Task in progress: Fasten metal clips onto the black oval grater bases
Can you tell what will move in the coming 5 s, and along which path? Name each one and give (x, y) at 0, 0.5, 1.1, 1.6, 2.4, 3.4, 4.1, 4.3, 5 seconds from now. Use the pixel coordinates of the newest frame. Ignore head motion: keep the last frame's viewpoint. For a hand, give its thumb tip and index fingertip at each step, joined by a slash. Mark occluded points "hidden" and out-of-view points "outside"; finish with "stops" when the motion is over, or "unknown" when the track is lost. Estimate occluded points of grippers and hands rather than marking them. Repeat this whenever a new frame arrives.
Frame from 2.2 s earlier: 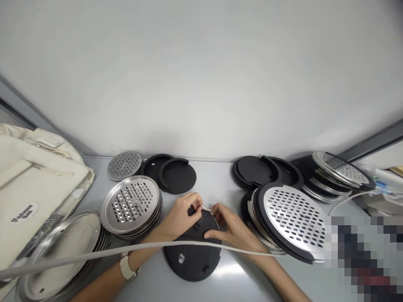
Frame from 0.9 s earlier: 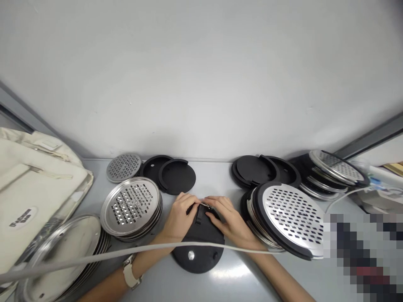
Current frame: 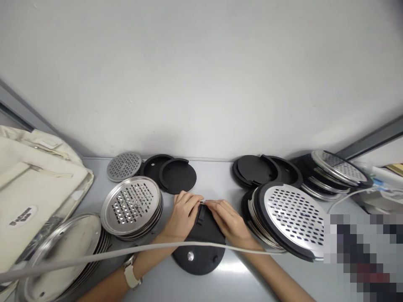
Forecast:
left hand: (198, 203)/(204, 202) (200, 204)/(206, 211) (201, 207)/(208, 210) stops
right hand: (214, 213)/(203, 206) (213, 214)/(203, 207) (213, 212)/(205, 210) (212, 213)/(205, 209) (212, 212)/(207, 210) (214, 211)/(205, 206) (214, 212)/(206, 206) (213, 211)/(206, 207) (213, 209)/(213, 214)

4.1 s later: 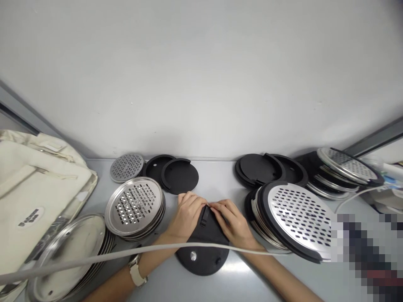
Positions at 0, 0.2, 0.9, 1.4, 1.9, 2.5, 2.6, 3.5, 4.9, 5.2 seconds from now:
right hand: (216, 212)/(208, 207) (216, 211)/(208, 207) (216, 209)/(216, 214) (216, 209)/(216, 215) (217, 208)/(216, 214) (217, 210)/(215, 212) (217, 210)/(216, 214) (217, 211)/(218, 215) (204, 226)/(211, 200) (204, 233)/(208, 196)

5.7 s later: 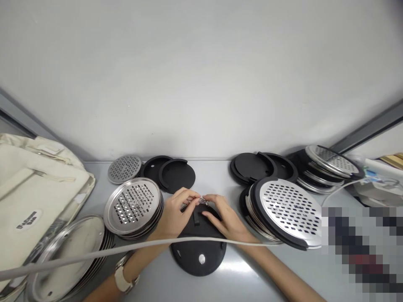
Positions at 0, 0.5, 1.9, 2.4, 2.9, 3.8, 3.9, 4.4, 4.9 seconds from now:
left hand: (197, 199)/(201, 200) (191, 200)/(194, 197) (191, 207)/(194, 211) (192, 208)/(197, 208) (191, 208)/(196, 207) (192, 205)/(197, 207) stops
right hand: (207, 213)/(204, 201) (204, 202)/(201, 202) (200, 203)/(201, 208) (200, 206)/(199, 208) (203, 207)/(199, 208) (203, 201)/(198, 202) stops

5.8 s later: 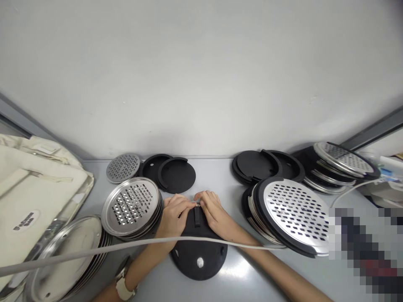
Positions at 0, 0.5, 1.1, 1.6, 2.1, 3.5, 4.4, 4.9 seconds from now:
right hand: (203, 203)/(195, 204) (203, 202)/(194, 204) (202, 201)/(200, 206) (203, 207)/(200, 207) (204, 206)/(201, 208) (202, 201)/(198, 207) (203, 207)/(199, 206) (203, 201)/(203, 207)

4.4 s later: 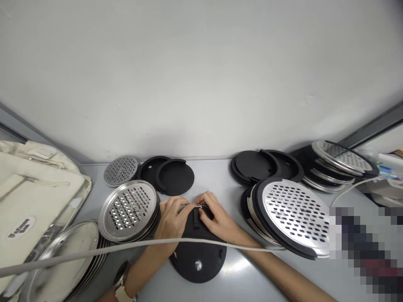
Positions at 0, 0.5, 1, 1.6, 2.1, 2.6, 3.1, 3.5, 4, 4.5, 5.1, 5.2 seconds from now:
right hand: (202, 210)/(197, 208) (201, 203)/(201, 210) (200, 203)/(198, 207) (201, 202)/(197, 209) (200, 201)/(199, 209) (200, 203)/(196, 209) (202, 204)/(190, 202) (203, 206)/(188, 203) (204, 207)/(189, 203) (202, 203)/(196, 207) (201, 206)/(198, 210) (201, 207)/(200, 210)

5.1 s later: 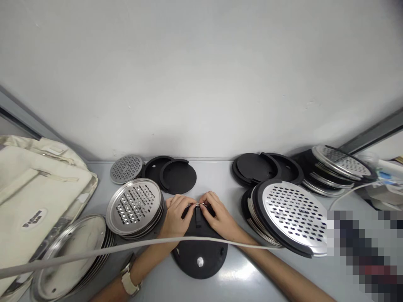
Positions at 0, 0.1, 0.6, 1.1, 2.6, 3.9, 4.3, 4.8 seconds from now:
small metal clip: (198, 204) (198, 204) (197, 204) (197, 204) (202, 201) (202, 200) stops
left hand: (194, 204)/(196, 207) (193, 204)/(195, 207) (192, 205)/(196, 207) (190, 205)/(196, 200) (199, 222)/(201, 200) (197, 216)/(201, 197) (198, 217)/(202, 199) (202, 220)/(202, 201)

